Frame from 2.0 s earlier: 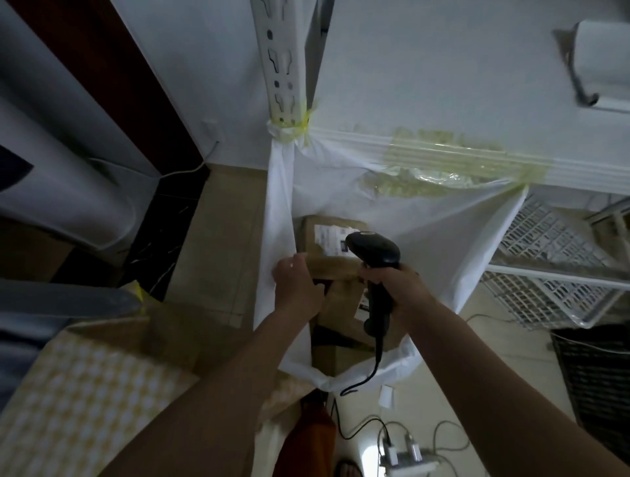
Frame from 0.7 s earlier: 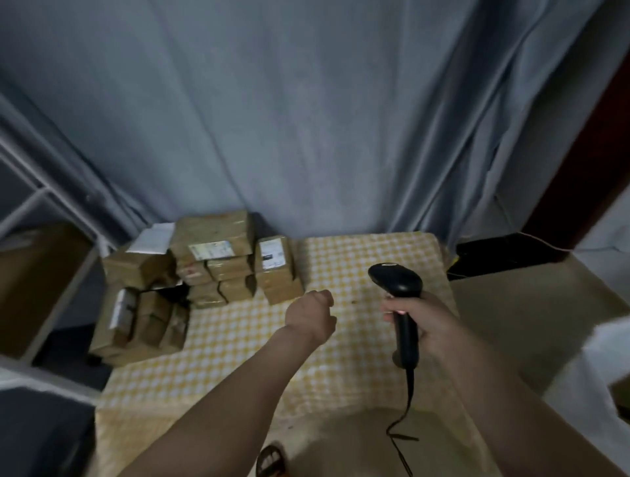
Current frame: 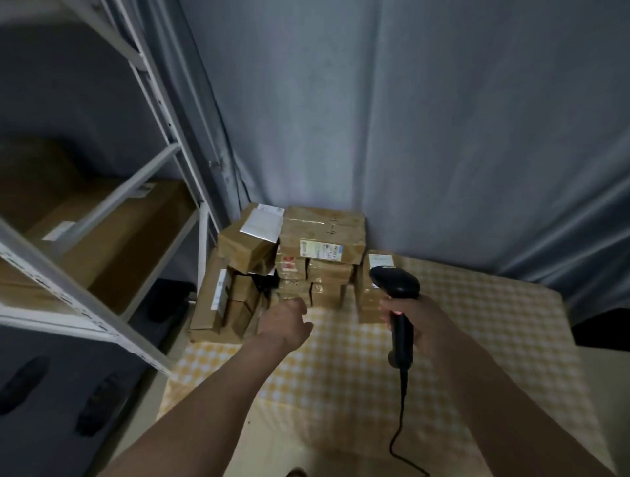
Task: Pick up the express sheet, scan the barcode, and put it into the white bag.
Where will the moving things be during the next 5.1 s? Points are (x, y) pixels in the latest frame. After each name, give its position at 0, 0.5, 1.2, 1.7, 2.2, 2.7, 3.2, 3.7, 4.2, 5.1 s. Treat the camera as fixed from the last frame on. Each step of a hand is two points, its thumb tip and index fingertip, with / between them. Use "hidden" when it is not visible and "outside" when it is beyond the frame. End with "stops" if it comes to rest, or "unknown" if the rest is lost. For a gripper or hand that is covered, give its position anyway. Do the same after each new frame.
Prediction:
black handheld barcode scanner: (399, 299) (365, 266) (323, 246) (309, 256) (292, 232) (271, 216) (258, 207) (259, 211) (257, 213) (277, 241)
white express sheet: (262, 224) (262, 224) (262, 224) (263, 221) (267, 208) (259, 221) (253, 201) (255, 206) (253, 209) (254, 239)
left hand: (312, 318)/(305, 307) (286, 286)/(279, 272) (273, 244)/(263, 220) (259, 227)/(261, 221) (248, 214)/(250, 211) (244, 227)/(252, 224) (243, 214)/(245, 206) (244, 218)/(245, 210) (242, 221)/(243, 213) (239, 243)/(243, 225)
right hand: (379, 308)/(379, 304) (345, 270)/(348, 269) (307, 253)/(310, 251) (293, 261)/(296, 259) (273, 234)/(280, 231) (254, 224)/(258, 215) (243, 210)/(245, 202) (240, 212)/(247, 206) (241, 216)/(245, 212) (260, 243)/(268, 236)

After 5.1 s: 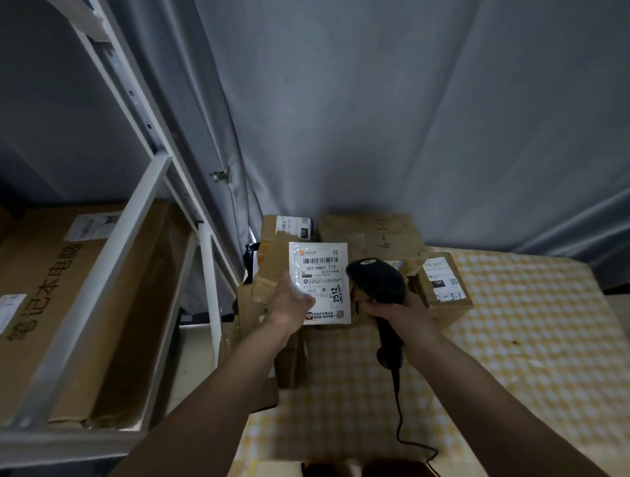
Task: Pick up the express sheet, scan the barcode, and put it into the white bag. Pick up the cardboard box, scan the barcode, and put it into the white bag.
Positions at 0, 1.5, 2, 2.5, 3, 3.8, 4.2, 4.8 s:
black handheld barcode scanner: (383, 297) outside outside outside outside outside outside (516, 332)
white express sheet: (320, 283) outside outside outside outside outside hidden hidden
left hand: (310, 296)/(304, 268) outside outside outside outside outside (551, 418)/(523, 397) (386, 356)/(368, 335)
right hand: (360, 304)/(364, 290) outside outside outside outside outside outside (491, 341)/(494, 338)

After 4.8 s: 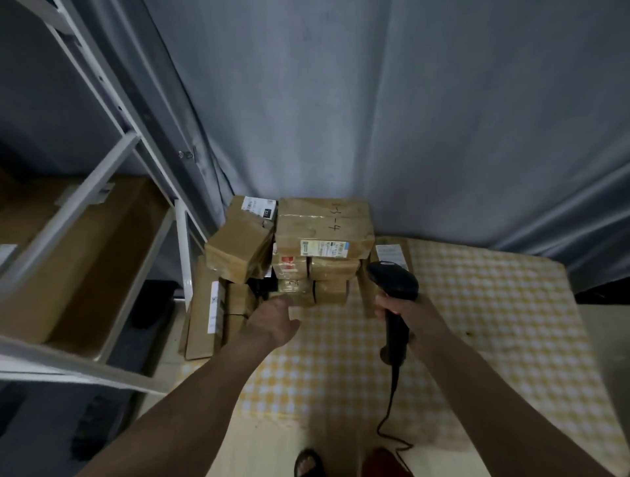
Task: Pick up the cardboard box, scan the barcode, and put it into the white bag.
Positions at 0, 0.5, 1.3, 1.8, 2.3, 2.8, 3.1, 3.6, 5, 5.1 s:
black handheld barcode scanner: (396, 297) (380, 235) (392, 219) (383, 272) (341, 303) (363, 305) (350, 314) (348, 308) (353, 303) (364, 304)
long cardboard box with blue-marked label: (324, 229) (324, 229) (331, 233) (332, 302) (327, 281) (329, 302) (318, 306) (310, 308) (303, 301) (311, 309)
left hand: (299, 317)/(291, 300) (302, 265)/(283, 243) (306, 226)/(276, 213) (304, 342)/(282, 289) (335, 327)/(287, 299) (329, 304)/(305, 314) (287, 290)/(296, 306) (293, 312)/(303, 299) (291, 309)/(290, 282) (295, 314)/(302, 287)
right hand: (373, 303)/(377, 301) (364, 233)/(370, 229) (374, 219)/(378, 220) (360, 275)/(368, 268) (319, 311)/(321, 297) (342, 317)/(342, 299) (330, 332)/(330, 310) (327, 328)/(325, 306) (326, 307)/(328, 299) (336, 310)/(342, 294)

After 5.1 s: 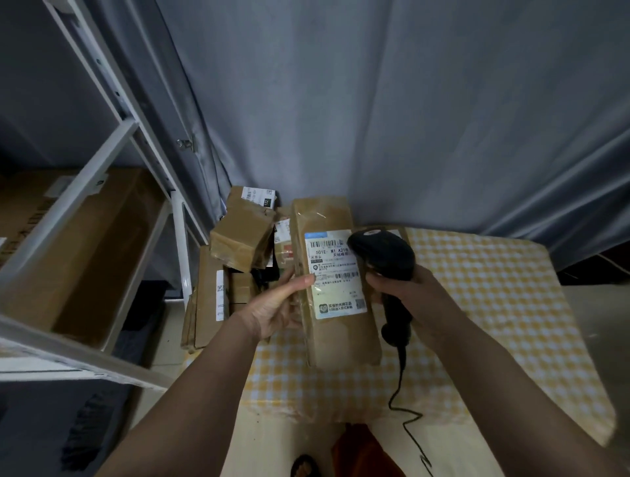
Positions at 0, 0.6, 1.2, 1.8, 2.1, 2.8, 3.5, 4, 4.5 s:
black handheld barcode scanner: (389, 271) (509, 314) outside outside outside outside outside outside outside
long cardboard box with blue-marked label: (335, 281) (430, 298) outside outside outside outside outside outside hidden
left hand: (321, 285)/(317, 266) (432, 290)/(416, 286) outside outside outside outside outside outside (581, 354)/(553, 328)
right hand: (363, 278)/(365, 264) (483, 315)/(482, 299) outside outside outside outside outside outside outside

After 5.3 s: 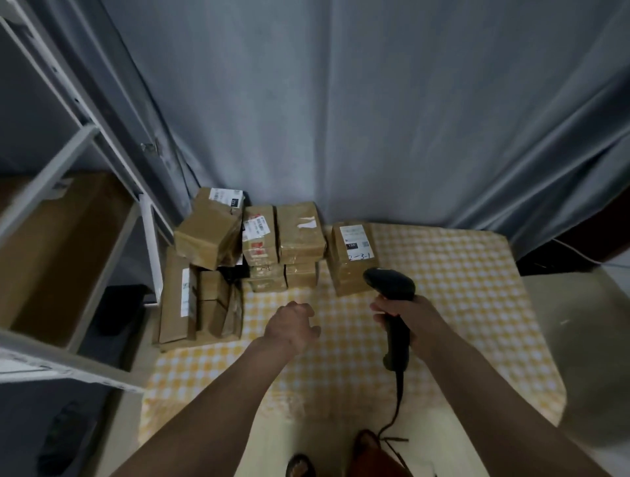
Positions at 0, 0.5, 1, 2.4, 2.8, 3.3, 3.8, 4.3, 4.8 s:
black handheld barcode scanner: (394, 301) (393, 255) (381, 246) (344, 146) (306, 97) (305, 103) (314, 110) (346, 158) (453, 246)
small cardboard box marked 2-3-1: (354, 247) (354, 247) (354, 247) (307, 141) (260, 105) (254, 109) (271, 118) (313, 156) (407, 224)
left hand: (320, 323)/(312, 309) (330, 285)/(320, 276) (346, 265)/(332, 251) (311, 154)/(290, 155) (263, 134)/(228, 107) (261, 139)/(225, 115) (278, 135)/(249, 131) (298, 147)/(291, 163) (393, 214)/(387, 221)
right hand: (372, 304)/(375, 303) (375, 259)/(378, 260) (368, 245)/(370, 249) (324, 155)/(330, 145) (283, 105)/(291, 113) (281, 111)/(284, 111) (295, 122)/(298, 115) (326, 162)/(329, 153) (428, 241)/(430, 240)

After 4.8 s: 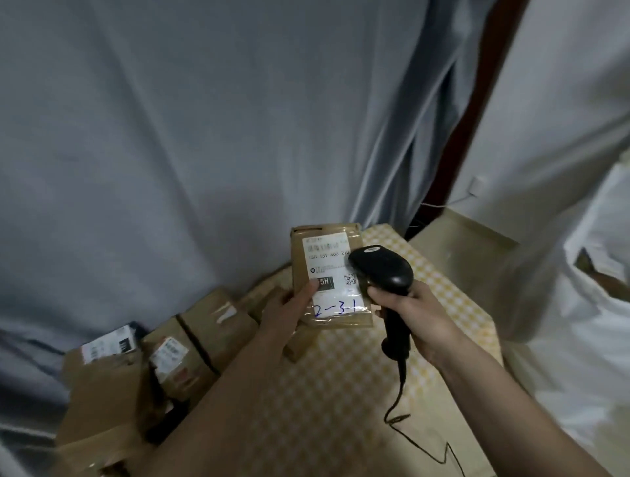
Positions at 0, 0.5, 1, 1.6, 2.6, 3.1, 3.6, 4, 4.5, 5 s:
black handheld barcode scanner: (388, 286) outside outside outside outside outside (542, 296) (424, 298) (338, 307) (314, 300)
small cardboard box marked 2-3-1: (331, 275) (551, 277) outside outside (596, 294) (596, 294) hidden hidden hidden hidden
left hand: (320, 281)/(315, 285) (549, 283)/(538, 292) outside (624, 249)/outside (593, 257)/(593, 257) (529, 290)/(514, 280) (445, 341)/(423, 326) (359, 363)/(336, 352) (295, 376)/(276, 366) (297, 350)/(278, 352)
right hand: (367, 293)/(366, 289) (628, 299)/(629, 297) outside outside outside (622, 274)/(620, 274) (531, 302)/(520, 300) (412, 309)/(407, 309) (327, 319)/(331, 319) (304, 306)/(307, 307)

